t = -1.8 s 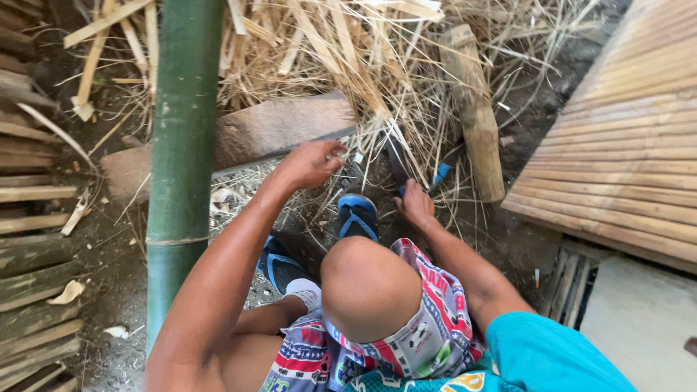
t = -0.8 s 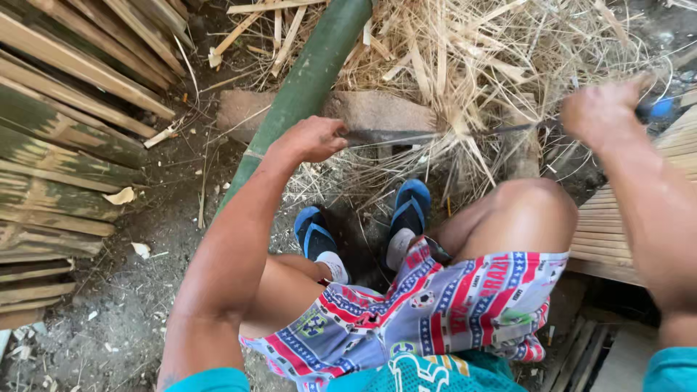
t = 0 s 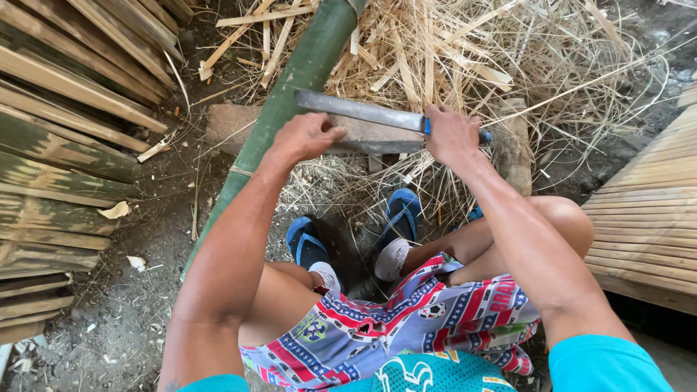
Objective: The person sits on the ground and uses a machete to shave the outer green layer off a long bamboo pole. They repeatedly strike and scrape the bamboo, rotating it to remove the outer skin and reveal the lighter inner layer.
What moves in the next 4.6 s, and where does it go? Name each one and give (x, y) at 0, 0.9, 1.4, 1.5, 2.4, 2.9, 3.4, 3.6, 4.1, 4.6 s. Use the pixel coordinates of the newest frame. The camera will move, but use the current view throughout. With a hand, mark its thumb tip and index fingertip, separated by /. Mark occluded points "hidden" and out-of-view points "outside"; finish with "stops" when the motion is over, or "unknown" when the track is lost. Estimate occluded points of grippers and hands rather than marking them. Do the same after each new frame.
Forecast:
machete with blue handle: (387, 117) (398, 46) (412, 99) (403, 110) (373, 120) (279, 146) (267, 136) (255, 144) (241, 149) (245, 154)
long green bamboo pole: (274, 120) (274, 120) (274, 120) (274, 120) (274, 120) (261, 143) (275, 153) (252, 166) (247, 147) (262, 129)
long thin bamboo sliver: (550, 100) (389, 128) (387, 123) (384, 126) hidden hidden hidden hidden hidden hidden
left hand: (342, 134)/(328, 129) (361, 153)/(358, 154) (366, 150)/(366, 150) (366, 150)/(364, 147) (288, 197)/(260, 142) (253, 247)/(229, 206) (236, 242)/(257, 235) (222, 236)/(230, 226) (195, 263)/(190, 269) (163, 181)/(171, 189)
right hand: (436, 133)/(433, 120) (386, 72)/(392, 73) (413, 147)/(416, 153) (407, 161)/(414, 161) (391, 167)/(402, 152) (311, 190)/(321, 165) (274, 189)/(298, 167) (262, 184)/(286, 167) (271, 184)/(286, 160) (283, 190)/(292, 168)

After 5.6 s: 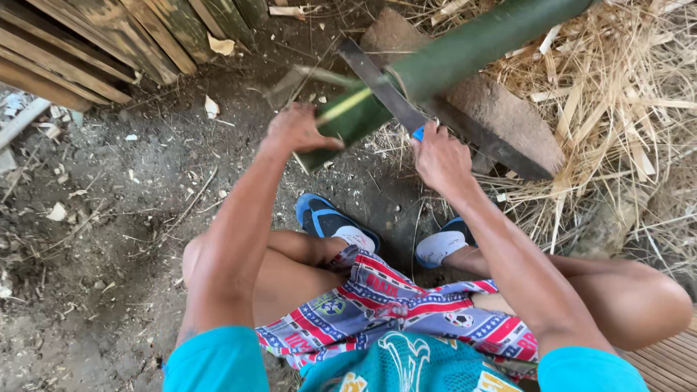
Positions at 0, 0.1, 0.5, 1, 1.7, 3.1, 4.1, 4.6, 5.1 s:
machete with blue handle: (392, 98) (380, 90) (369, 94) (351, 128) (414, 83) (462, 79) (379, 105) (489, 77) (375, 142)
long green bamboo pole: (436, 68) (448, 74) (444, 82) (445, 89) (453, 86) (448, 82) (442, 88) (459, 102) (461, 104)
left hand: (341, 149)/(308, 113) (355, 158)/(324, 120) (349, 172)/(316, 132) (353, 174)/(325, 135) (357, 185)/(329, 128) (350, 181)/(327, 125) (347, 172)/(325, 124) (358, 189)/(339, 150) (357, 185)/(340, 153)
right hand: (412, 142)/(432, 131) (402, 136)/(422, 127) (386, 144)/(409, 139) (384, 170)/(409, 162) (421, 132)/(445, 137) (467, 125)/(485, 133) (399, 150)/(419, 155) (483, 125)/(498, 133) (413, 174)/(436, 175)

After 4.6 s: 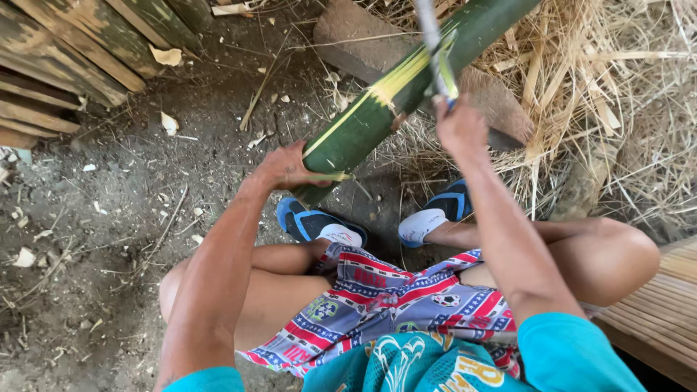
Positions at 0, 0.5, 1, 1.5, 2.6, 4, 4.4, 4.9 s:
machete with blue handle: (436, 52) (338, 134) (341, 126) (412, 77) (407, 78) (454, 66) (380, 81) (339, 111)
long green bamboo pole: (412, 81) (415, 83) (408, 83) (407, 85) (402, 81) (399, 88) (389, 89) (393, 83)
left hand: (329, 185)/(303, 149) (328, 181)/(305, 151) (336, 193)/(300, 145) (335, 193)/(302, 147) (335, 195)/(301, 134) (327, 183)/(296, 137) (321, 178)/(294, 136) (321, 176)/(299, 141)
right hand: (438, 100)/(454, 106) (380, 159)/(403, 157) (380, 160)/(402, 153) (422, 121)/(443, 130) (420, 134)/(437, 132) (444, 99)/(458, 116) (385, 130)/(405, 137) (366, 157)/(387, 155)

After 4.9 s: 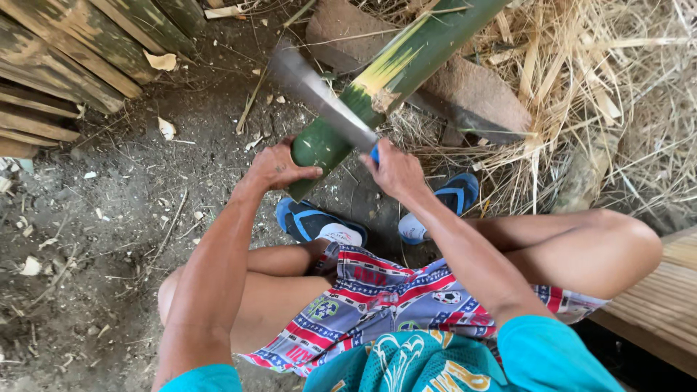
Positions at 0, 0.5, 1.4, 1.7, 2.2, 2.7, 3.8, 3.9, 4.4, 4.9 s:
machete with blue handle: (335, 109) (465, 63) (362, 94) (411, 66) (372, 102) (437, 63) (328, 132) (360, 93) (388, 83) (395, 81)
long green bamboo pole: (390, 78) (404, 92) (400, 88) (400, 86) (404, 80) (401, 81) (389, 92) (391, 92) (403, 94) (407, 83)
left hand: (319, 175)/(297, 141) (334, 185)/(316, 156) (333, 189)/(300, 143) (333, 187)/(301, 141) (331, 186)/(302, 148) (328, 184)/(302, 146) (323, 180)/(301, 149) (322, 179)/(303, 150) (331, 184)/(313, 158) (337, 195)/(306, 145)
right hand: (365, 155)/(386, 152) (460, 107)/(468, 128) (382, 147)/(402, 147) (419, 117)/(436, 125) (396, 154)/(419, 152) (437, 127)/(459, 129) (365, 166)/(386, 161) (380, 142)/(397, 145) (406, 131)/(426, 130) (412, 123)/(435, 125)

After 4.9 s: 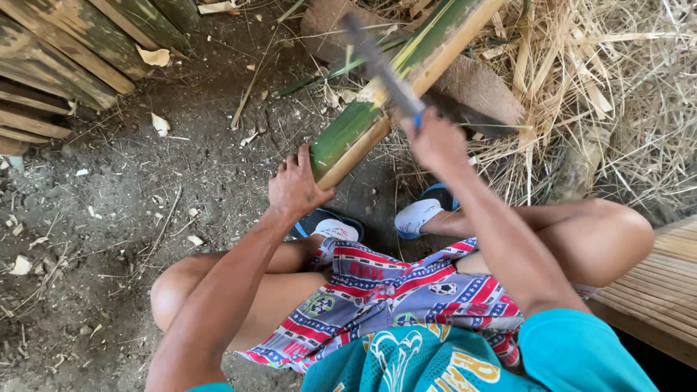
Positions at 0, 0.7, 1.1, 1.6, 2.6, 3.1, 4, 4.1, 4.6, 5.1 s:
machete with blue handle: (389, 78) (376, 82) (461, 58) (339, 125) (357, 112) (361, 96) (398, 68) (406, 60) (394, 79) (389, 69)
right hand: (407, 121)/(429, 122) (398, 127)/(418, 130) (459, 96)/(470, 115) (370, 159)/(392, 156) (390, 144)/(411, 141) (380, 145)/(400, 145) (412, 114)/(433, 119) (416, 107)/(435, 116) (422, 122)/(443, 115) (399, 126)/(417, 122)

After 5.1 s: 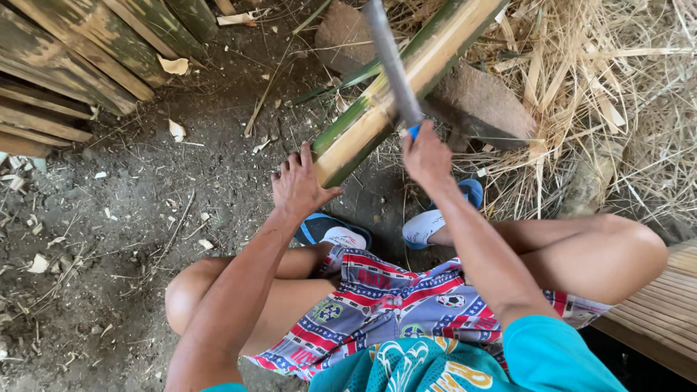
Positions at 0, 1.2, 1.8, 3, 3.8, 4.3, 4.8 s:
machete with blue handle: (396, 78) (347, 113) (405, 67) (339, 137) (323, 148) (385, 81) (408, 79)
long green bamboo pole: (403, 85) (397, 86) (395, 86) (391, 92) (386, 95) (388, 94) (401, 104)
left hand: (340, 194)/(303, 144) (334, 185)/(296, 147) (333, 184)/(296, 141) (332, 184)/(298, 146) (326, 181)/(293, 155) (323, 179)/(292, 150) (338, 187)/(313, 152)
right hand: (405, 134)/(423, 131) (375, 156)/(395, 154) (420, 111)/(434, 128) (376, 170)/(398, 160) (368, 167)/(391, 166) (392, 133)/(407, 140) (422, 130)/(441, 130)

